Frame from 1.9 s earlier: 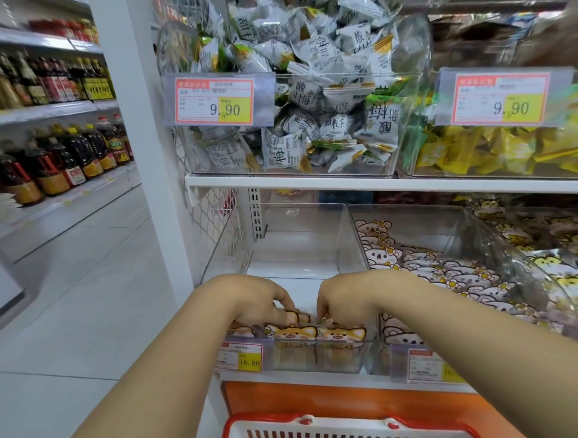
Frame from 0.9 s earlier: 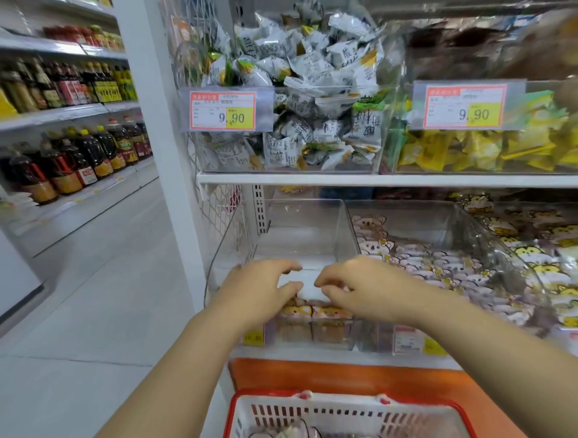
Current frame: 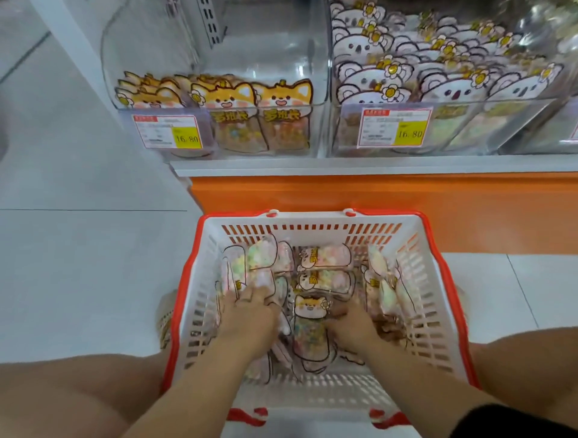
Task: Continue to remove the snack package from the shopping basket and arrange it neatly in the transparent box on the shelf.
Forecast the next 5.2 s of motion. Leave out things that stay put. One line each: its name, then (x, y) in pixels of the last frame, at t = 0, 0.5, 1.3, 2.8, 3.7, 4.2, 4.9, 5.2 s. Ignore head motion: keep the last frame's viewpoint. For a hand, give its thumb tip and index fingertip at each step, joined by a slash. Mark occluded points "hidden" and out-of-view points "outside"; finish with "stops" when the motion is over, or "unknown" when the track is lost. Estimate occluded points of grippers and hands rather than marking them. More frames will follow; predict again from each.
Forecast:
orange fox candy packet: (311, 329) (290, 280) (283, 274) hidden hidden hidden hidden hidden
orange fox candy packet: (346, 336) (346, 336) (330, 334) (302, 234) (257, 239) (259, 241) (240, 217) (237, 230)
orange fox candy packet: hidden hidden hidden hidden hidden hidden (331, 278) (349, 232)
left hand: (273, 323)/(278, 308) (293, 282)/(295, 275) (280, 280)/(281, 265) (266, 211)/(314, 232) (267, 237)/(259, 222) (267, 239)/(260, 228) (246, 214)/(241, 202) (234, 226)/(235, 218)
right hand: (331, 330)/(341, 330) (310, 272)/(304, 285) (348, 334)/(342, 337) (336, 279)/(302, 280) (362, 332)/(352, 314) (355, 338)/(353, 314) (353, 257)/(342, 237) (373, 230)/(372, 214)

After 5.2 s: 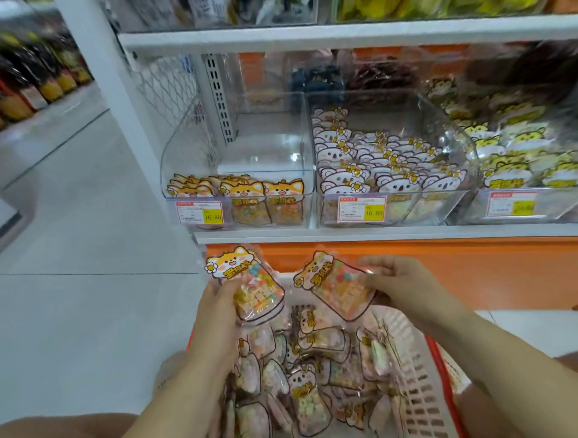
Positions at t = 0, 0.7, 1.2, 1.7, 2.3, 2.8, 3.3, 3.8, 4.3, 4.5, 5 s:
orange fox candy packet: (336, 284) (299, 284) (287, 239) (278, 126) (272, 172) (285, 186) (279, 183) (278, 178) (277, 177) (278, 178) (280, 182)
left hand: (245, 281)/(245, 275) (313, 274)/(304, 273) (285, 257)/(297, 197) (226, 153)/(235, 132) (266, 176)/(264, 176) (266, 177)/(276, 181) (270, 180)/(262, 175) (267, 180)/(261, 180) (261, 180)/(260, 160) (263, 179)/(266, 158) (268, 178)/(271, 168)
right hand: (355, 282)/(353, 269) (316, 292)/(326, 281) (301, 255)/(276, 219) (285, 139)/(284, 122) (282, 173)/(283, 167) (290, 185)/(286, 181) (291, 183)/(288, 182) (281, 167)/(273, 152) (277, 162)/(279, 170) (275, 174)/(283, 162) (285, 169)/(283, 166)

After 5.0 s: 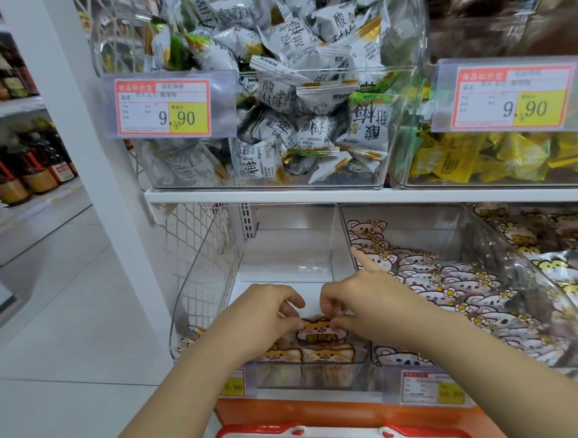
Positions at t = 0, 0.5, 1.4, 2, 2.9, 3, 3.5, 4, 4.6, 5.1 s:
left hand: (305, 322)/(307, 305) (265, 315)/(271, 294) (253, 319)/(248, 336) (256, 316)/(248, 334) (291, 308)/(299, 304) (293, 311)/(300, 306) (323, 350)/(334, 333) outside outside outside
right hand: (327, 313)/(324, 307) (327, 327)/(315, 302) (286, 312)/(308, 314) (293, 322)/(302, 323) (305, 320)/(313, 312) (313, 320)/(312, 311) (357, 390)/(342, 380) outside outside outside

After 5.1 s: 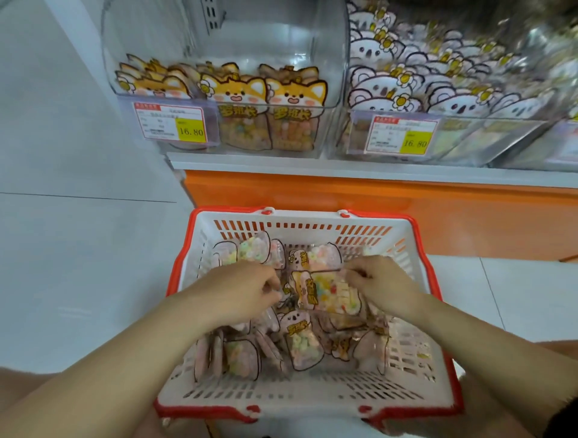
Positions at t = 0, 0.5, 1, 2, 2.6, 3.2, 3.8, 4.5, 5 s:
orange fox candy packet: (325, 292) (298, 251) (273, 267) (248, 233) (247, 234) (254, 261) hidden hidden hidden
orange fox candy packet: hidden hidden hidden (304, 256) (306, 268) (314, 237) (249, 254) (270, 251) hidden
orange fox candy packet: hidden hidden hidden hidden (304, 297) (304, 297) (303, 288) (346, 236) (293, 246)
left hand: (283, 295)/(279, 294) (287, 259)/(287, 256) (274, 258)/(272, 257) (245, 231)/(245, 223) (242, 231)/(238, 218) (249, 241)/(250, 250) (252, 242)/(240, 242) (273, 242)/(270, 228) (288, 259)/(296, 244)
right hand: (345, 274)/(354, 289) (332, 270)/(321, 275) (333, 343)/(322, 321) (324, 268)/(315, 267) (317, 277)/(320, 256) (322, 251)/(316, 243) (317, 279)/(333, 271) (363, 218)/(366, 220) (319, 220)/(327, 225)

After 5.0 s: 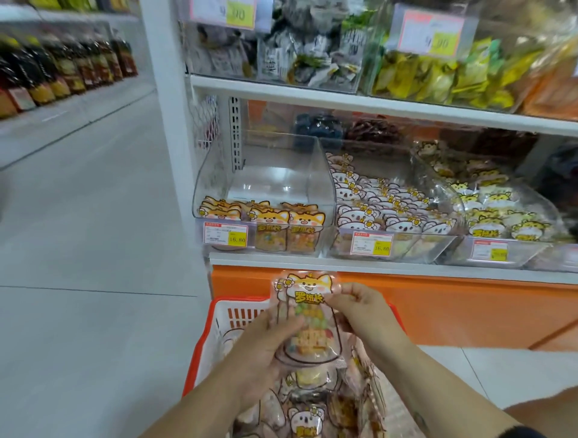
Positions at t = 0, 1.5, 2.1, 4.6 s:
orange fox candy packet: (307, 318) (234, 171) (226, 193) hidden
left hand: (307, 325)/(307, 318) (216, 203)/(217, 173) (222, 236)/(226, 209) unknown
right hand: (324, 298)/(330, 302) (237, 182)/(242, 170) (230, 211)/(237, 197) (259, 209)/(248, 218)

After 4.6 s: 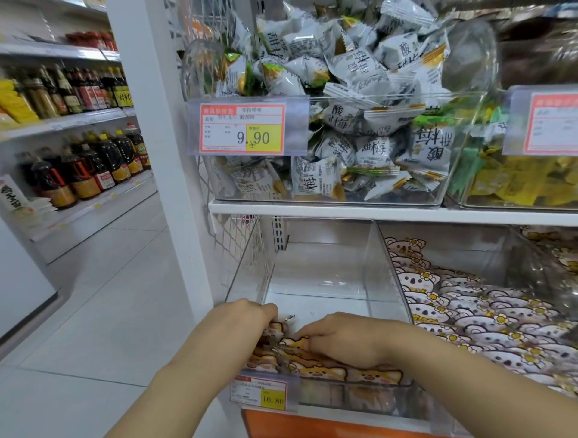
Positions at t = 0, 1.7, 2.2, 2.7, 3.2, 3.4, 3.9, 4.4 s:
right hand: (304, 342)/(291, 347) (276, 326)/(288, 342) (278, 323)/(286, 337) (351, 337)/(333, 317) (363, 331)/(324, 331) (339, 322)/(336, 319) (358, 298)/(336, 291) (343, 329)/(347, 335)

